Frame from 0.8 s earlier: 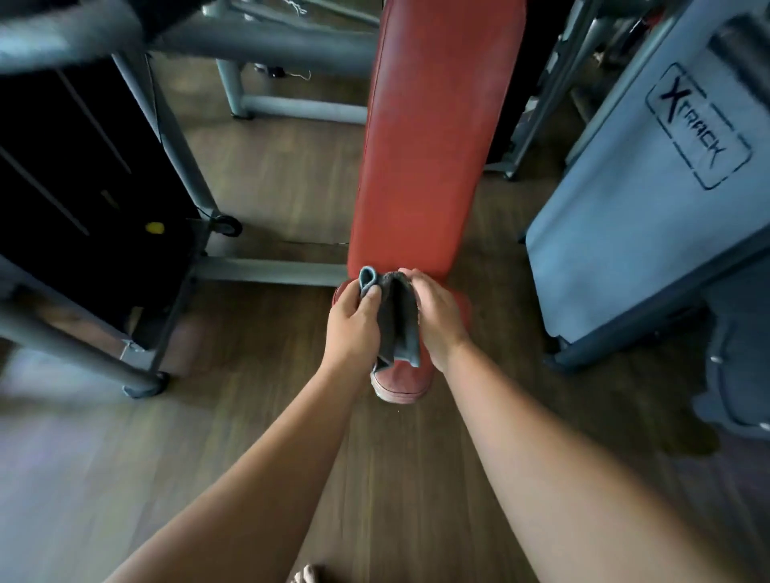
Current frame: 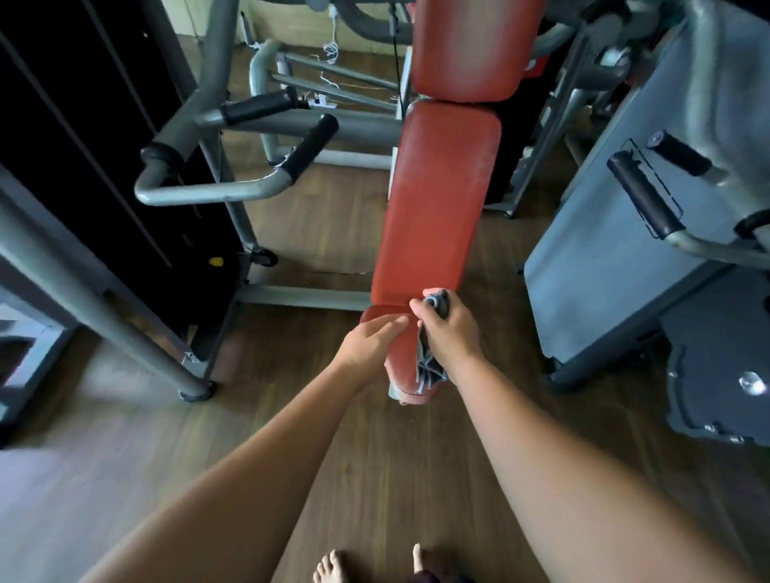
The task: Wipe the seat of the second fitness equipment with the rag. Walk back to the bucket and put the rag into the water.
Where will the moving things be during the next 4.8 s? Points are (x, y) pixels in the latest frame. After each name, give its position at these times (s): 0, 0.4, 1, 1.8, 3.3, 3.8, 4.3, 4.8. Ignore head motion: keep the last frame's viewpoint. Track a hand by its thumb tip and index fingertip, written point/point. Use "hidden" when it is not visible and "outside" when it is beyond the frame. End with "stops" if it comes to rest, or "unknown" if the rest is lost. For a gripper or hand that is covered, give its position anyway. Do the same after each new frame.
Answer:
gray cleaning rag: (431, 343) (306, 403) outside hidden hidden hidden hidden hidden
left hand: (413, 320)/(411, 321) (244, 439)/(230, 418) outside unknown
right hand: (415, 299)/(423, 296) (260, 393)/(264, 371) outside unknown

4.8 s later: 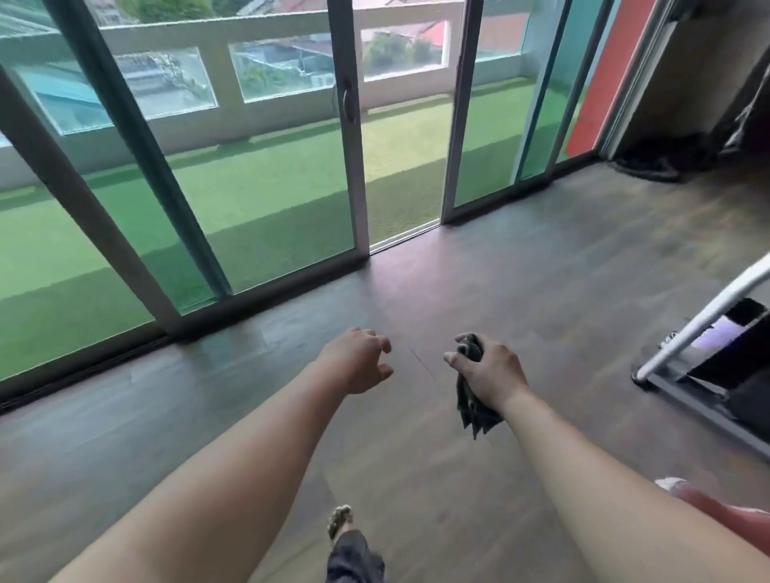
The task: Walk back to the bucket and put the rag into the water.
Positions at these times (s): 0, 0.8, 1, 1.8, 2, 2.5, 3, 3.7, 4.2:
gray cleaning rag: (473, 389) (581, 196) (605, 180) (765, 166) outside outside outside (748, 327) (743, 330)
left hand: (392, 368)/(388, 348) (538, 183)/(539, 179) (572, 168)/(574, 165) (753, 159)/(756, 163) outside outside outside (751, 324)/(751, 329) (753, 327)/(745, 332)
right hand: (445, 356)/(455, 346) (572, 175)/(579, 177) (599, 161)/(607, 164) outside outside outside outside (757, 337)/(761, 334) (759, 338)/(750, 344)

